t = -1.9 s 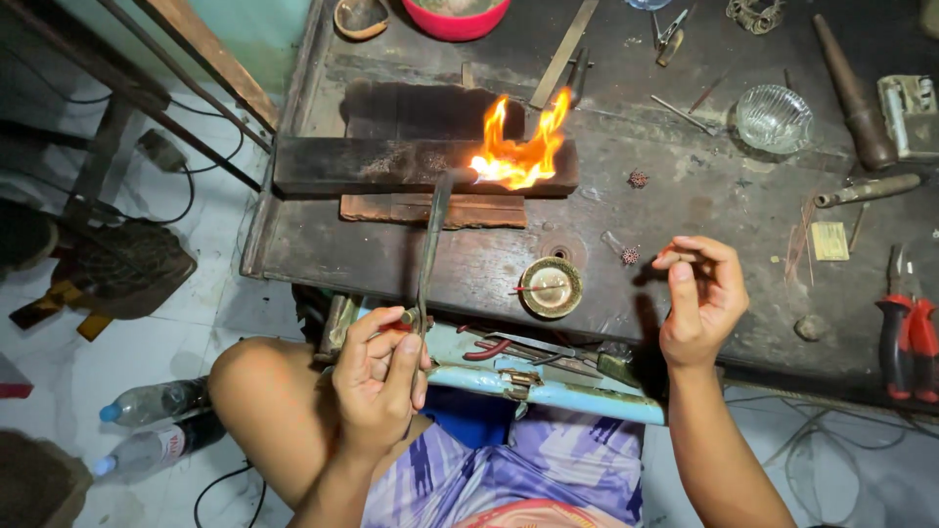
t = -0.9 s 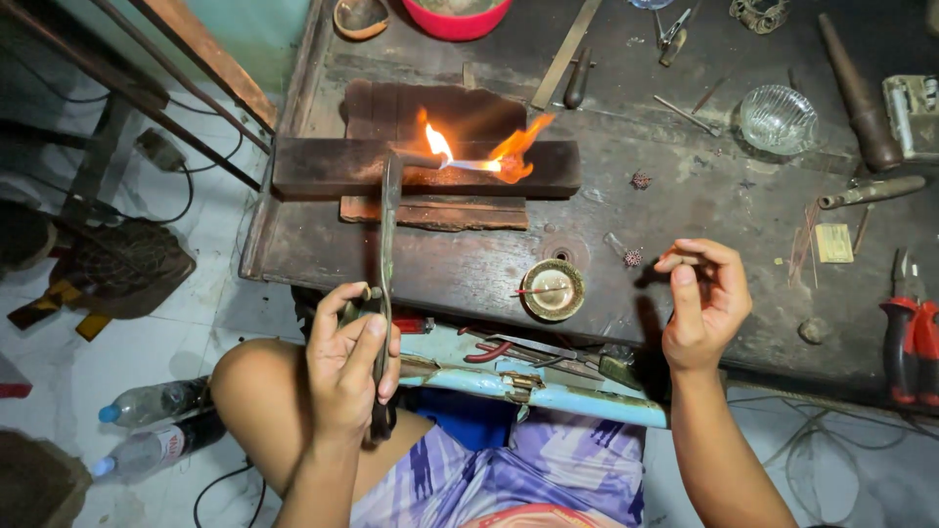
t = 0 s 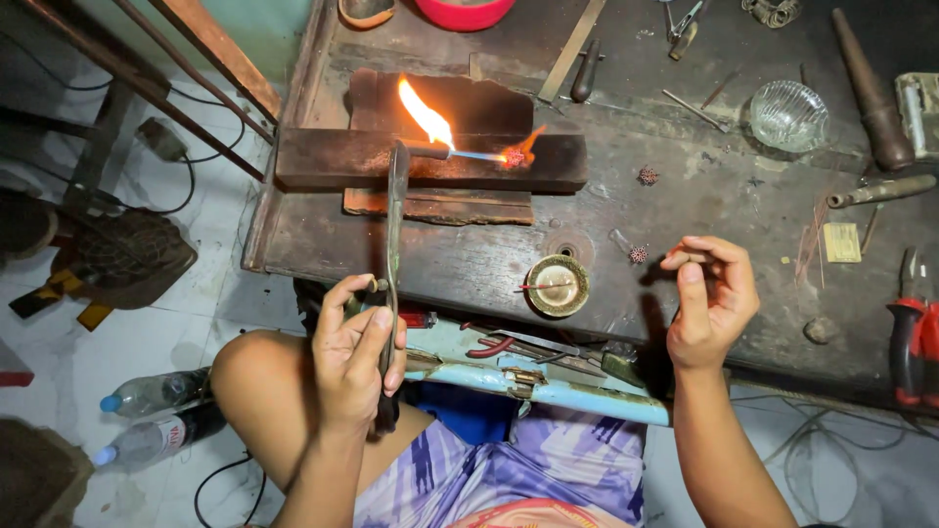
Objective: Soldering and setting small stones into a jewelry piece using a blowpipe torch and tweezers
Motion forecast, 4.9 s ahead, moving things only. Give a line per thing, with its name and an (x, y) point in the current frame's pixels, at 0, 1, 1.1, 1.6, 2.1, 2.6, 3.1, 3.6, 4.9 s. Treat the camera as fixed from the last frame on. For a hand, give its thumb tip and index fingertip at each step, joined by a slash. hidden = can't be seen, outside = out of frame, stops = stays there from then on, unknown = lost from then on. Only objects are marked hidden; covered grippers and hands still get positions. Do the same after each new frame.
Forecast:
metal blowpipe torch with hose: (392, 264) (392, 264) (393, 262) (398, 265) (400, 265) (404, 263) (410, 263) (420, 273) (555, 299)
left hand: (382, 319)/(365, 279) (378, 312)/(366, 277) (380, 312)/(367, 277) (385, 310)/(372, 275) (385, 309)/(375, 273) (390, 307)/(379, 271) (396, 306)/(385, 272) (413, 331)/(398, 293) (528, 378)/(555, 338)

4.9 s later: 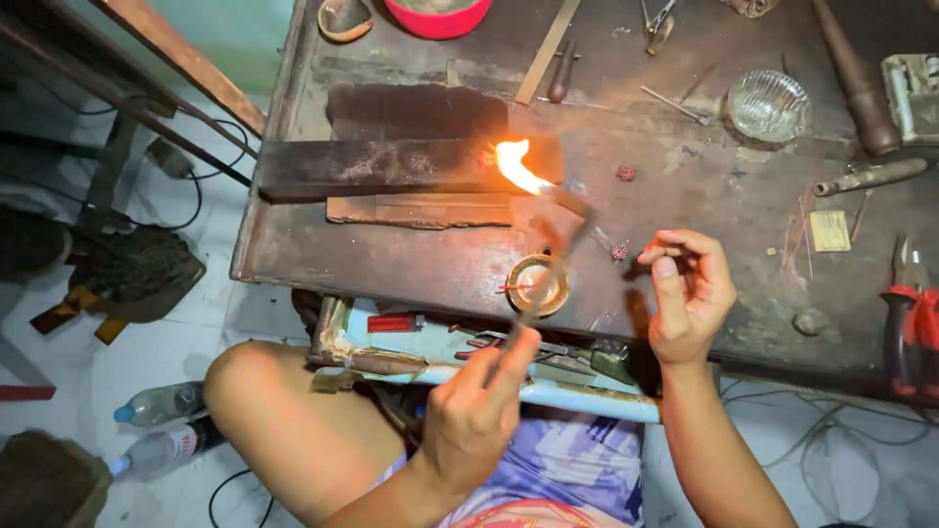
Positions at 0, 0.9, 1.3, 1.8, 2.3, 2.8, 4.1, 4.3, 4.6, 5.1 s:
metal blowpipe torch with hose: (537, 296) (527, 284) (525, 280) (528, 282) (529, 283) (526, 280) (525, 279) (538, 294) (524, 278) (518, 275)
left hand: (514, 377)/(537, 336) (506, 363)/(524, 320) (502, 362)/(523, 317) (502, 363)/(524, 321) (503, 365)/(527, 321) (500, 360)/(523, 318) (501, 359)/(522, 316) (510, 370)/(532, 330) (497, 357)/(520, 315) (495, 353)/(516, 311)

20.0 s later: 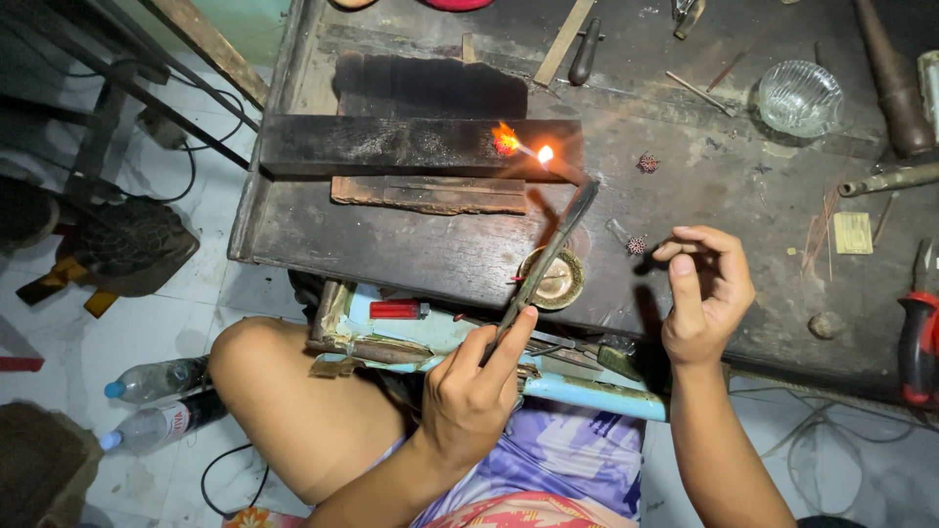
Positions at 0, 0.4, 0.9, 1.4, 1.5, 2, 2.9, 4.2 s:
metal blowpipe torch with hose: (537, 273) (532, 270) (531, 269) (533, 270) (531, 271) (530, 270) (525, 268) (216, 125)
left hand: (505, 352)/(531, 311) (505, 349)/(528, 308) (504, 347)/(528, 306) (505, 349)/(529, 307) (504, 349)/(528, 308) (503, 346)/(527, 306) (501, 345)/(523, 304) (210, 144)/(230, 130)
right hand: (678, 260)/(683, 234) (679, 260)/(683, 235) (678, 259)/(683, 234) (677, 260)/(683, 234) (678, 259)/(684, 234) (678, 260)/(682, 234) (679, 262)/(684, 236) (541, 391)/(549, 357)

